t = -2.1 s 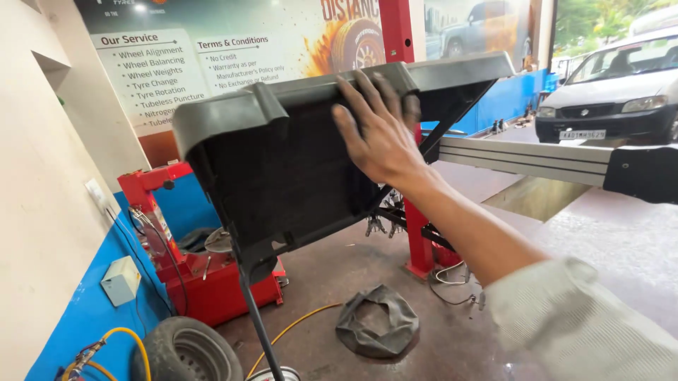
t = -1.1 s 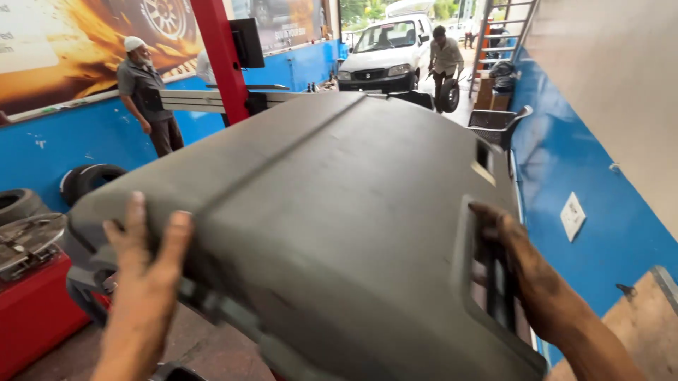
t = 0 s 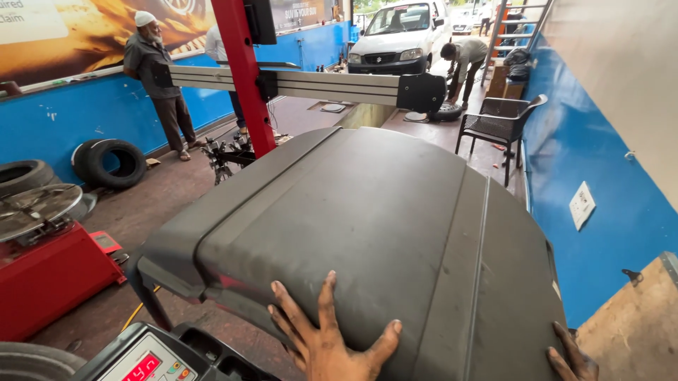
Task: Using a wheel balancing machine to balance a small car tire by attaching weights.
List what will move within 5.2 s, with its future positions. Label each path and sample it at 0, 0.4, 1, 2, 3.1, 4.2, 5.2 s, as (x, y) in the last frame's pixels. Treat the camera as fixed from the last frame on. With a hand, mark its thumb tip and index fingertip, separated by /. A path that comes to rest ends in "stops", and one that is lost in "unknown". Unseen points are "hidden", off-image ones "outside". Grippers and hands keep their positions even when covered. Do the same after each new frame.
left hand: (398, 327)/(329, 264) (398, 338)/(328, 272) (384, 336)/(324, 273) (378, 333)/(320, 283) (374, 335)/(318, 292) (372, 336)/(317, 289) (373, 330)/(320, 286)
right hand: (549, 347)/(554, 323) (533, 351)/(543, 325) (416, 304)/(415, 262) (419, 303)/(416, 261) (414, 301)/(416, 265) (415, 296)/(412, 256) (412, 295)/(411, 256)

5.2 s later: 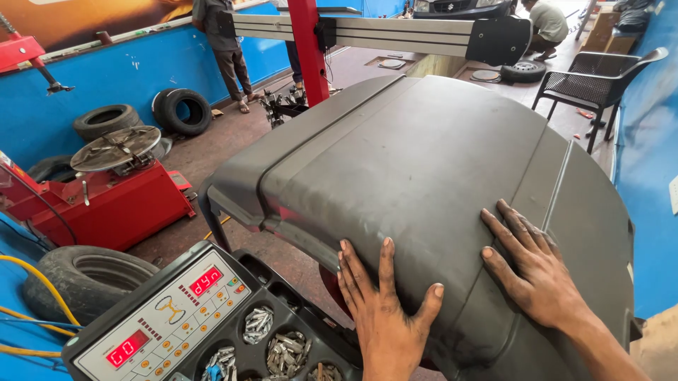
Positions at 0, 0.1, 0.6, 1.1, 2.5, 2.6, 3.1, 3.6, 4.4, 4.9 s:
dark grey plastic wheel guard hood: (429, 201) (429, 201) (429, 201) (429, 201) (440, 187) (418, 128) hidden hidden hidden hidden
small car tire on rusty steel rim: (323, 308) (323, 308) (323, 308) (323, 308) (323, 308) (323, 308) (408, 271) (411, 262) (409, 264) (416, 265)
left hand: (441, 287)/(384, 237) (441, 287)/(384, 237) (439, 286)/(382, 238) (440, 295)/(378, 256) (391, 281)/(393, 286) (339, 245)/(322, 214) (437, 269)/(410, 287) (435, 257)/(406, 279) (418, 245)/(397, 269) (427, 312)/(413, 316)
right hand: (486, 255)/(487, 213) (486, 255)/(487, 212) (484, 254)/(486, 211) (485, 253)/(486, 208) (447, 305)/(428, 302) (425, 255)/(421, 256) unknown

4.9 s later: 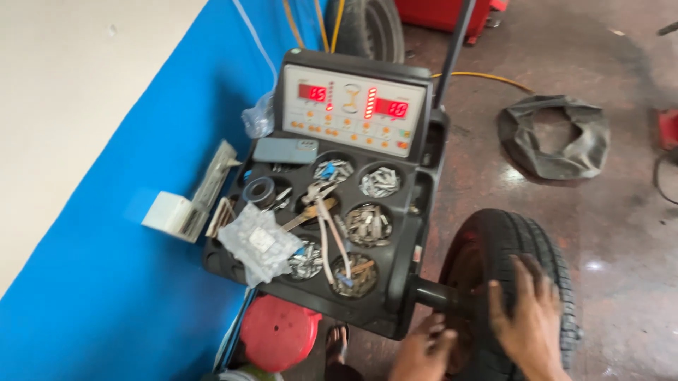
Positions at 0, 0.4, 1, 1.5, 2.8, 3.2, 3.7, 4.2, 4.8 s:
small car tire on rusty steel rim: (503, 302) (483, 274) stops
clear plastic bag of wheel weights: (261, 242) (261, 242) (261, 245) (267, 236) (245, 233) (253, 236) (255, 231) (254, 227) (266, 238)
wooden-handled knife: (309, 215) (309, 215) (309, 215) (299, 239) (260, 240) (268, 257) (262, 240) (264, 239) (267, 238)
left hand: (445, 335)/(435, 317) (248, 265)/(246, 254) (244, 250)/(241, 257) (262, 234)/(262, 243) (236, 238)/(240, 238) (238, 242)/(243, 250) (240, 230)/(245, 240) (240, 225)/(241, 218) (252, 239)/(253, 242)
right hand: (493, 283)/(513, 254) (307, 241)/(308, 238) (277, 237)/(282, 236) (288, 235)/(291, 229) (259, 248)/(265, 240) (269, 265)/(275, 258) (256, 241)/(267, 240) (273, 251)/(278, 247) (268, 244)/(275, 239)

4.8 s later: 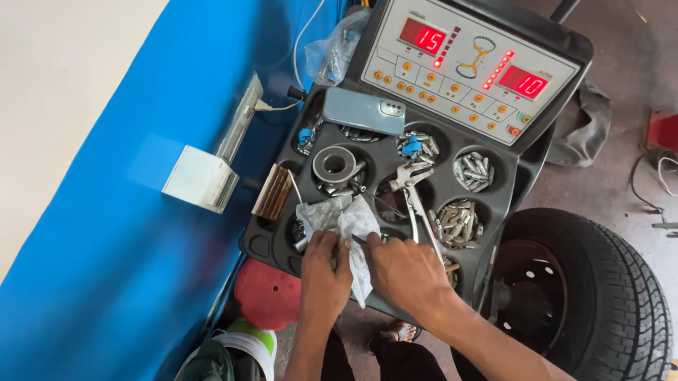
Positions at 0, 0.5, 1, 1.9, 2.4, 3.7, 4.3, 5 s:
clear plastic bag of wheel weights: (358, 241) (355, 250) (354, 243) (354, 242) (352, 237) (345, 278) (330, 278) (331, 268)
wooden-handled knife: (362, 242) (368, 282) (378, 256) (397, 211) (401, 215) stops
metal wheel weight pliers: (416, 206) (416, 206) (416, 206) (416, 206) (416, 206) (416, 206) (417, 200) (454, 164)
left hand: (344, 243)/(340, 244) (339, 237)/(336, 254) (334, 232)/(335, 250) (341, 256)/(334, 258) (347, 257)/(341, 261) (322, 278)/(333, 268) (311, 270)/(300, 237) (315, 269)/(306, 232)
right hand: (377, 259)/(382, 250) (383, 301)/(381, 285) (374, 293)/(372, 281) (409, 248)/(411, 216) (359, 258)/(376, 245) (375, 285)/(373, 286) (406, 208)/(426, 206) (448, 169)/(463, 150)

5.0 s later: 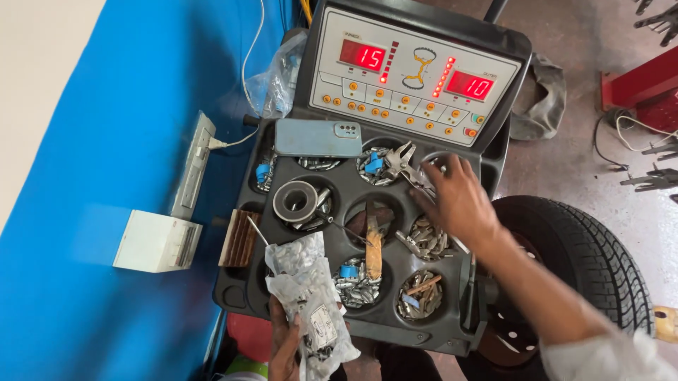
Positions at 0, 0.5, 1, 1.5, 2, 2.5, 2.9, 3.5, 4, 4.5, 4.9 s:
clear plastic bag of wheel weights: (316, 320) (322, 312) (324, 301) (321, 298) (346, 298) (408, 215) (290, 285) (323, 306) (331, 311) (418, 248) (424, 184)
wooden-handled knife: (373, 243) (415, 228) (447, 181) stops
left hand: (298, 326)/(284, 284) (311, 315)/(290, 277) (319, 311)/(292, 268) (313, 304)/(288, 270) (341, 312)/(310, 263) (404, 196)/(383, 162) (265, 278)/(259, 242) (307, 301)/(298, 265) (316, 307)/(307, 270) (403, 229)/(404, 196) (414, 156)/(431, 142)
right hand: (414, 194)/(425, 171) (416, 240)/(426, 234) (383, 245)/(392, 234) (379, 235)/(385, 220) (422, 236)/(426, 217) (443, 212)/(439, 200) (382, 225)/(380, 226) (435, 244)/(427, 227) (409, 270)/(409, 251) (457, 230)/(393, 240) (446, 180)/(422, 173)

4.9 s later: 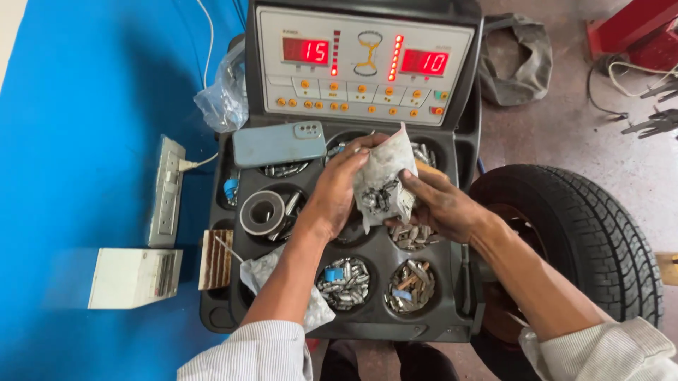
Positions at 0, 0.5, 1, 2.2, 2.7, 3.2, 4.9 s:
clear plastic bag of wheel weights: (383, 180) (374, 181) (369, 188) (345, 220) (338, 209) (347, 233) (361, 165)
left hand: (364, 154)/(381, 136) (356, 161)/(370, 167) (336, 172)/(354, 177) (325, 211)/(329, 187) (312, 210)/(319, 186) (315, 222)/(321, 202) (326, 189)/(326, 176)
right hand: (404, 173)/(383, 167) (389, 193)/(379, 170) (384, 207)/(377, 172) (388, 228)/(362, 210) (389, 235)/(367, 216) (394, 236)/(373, 212) (405, 192)/(404, 169)

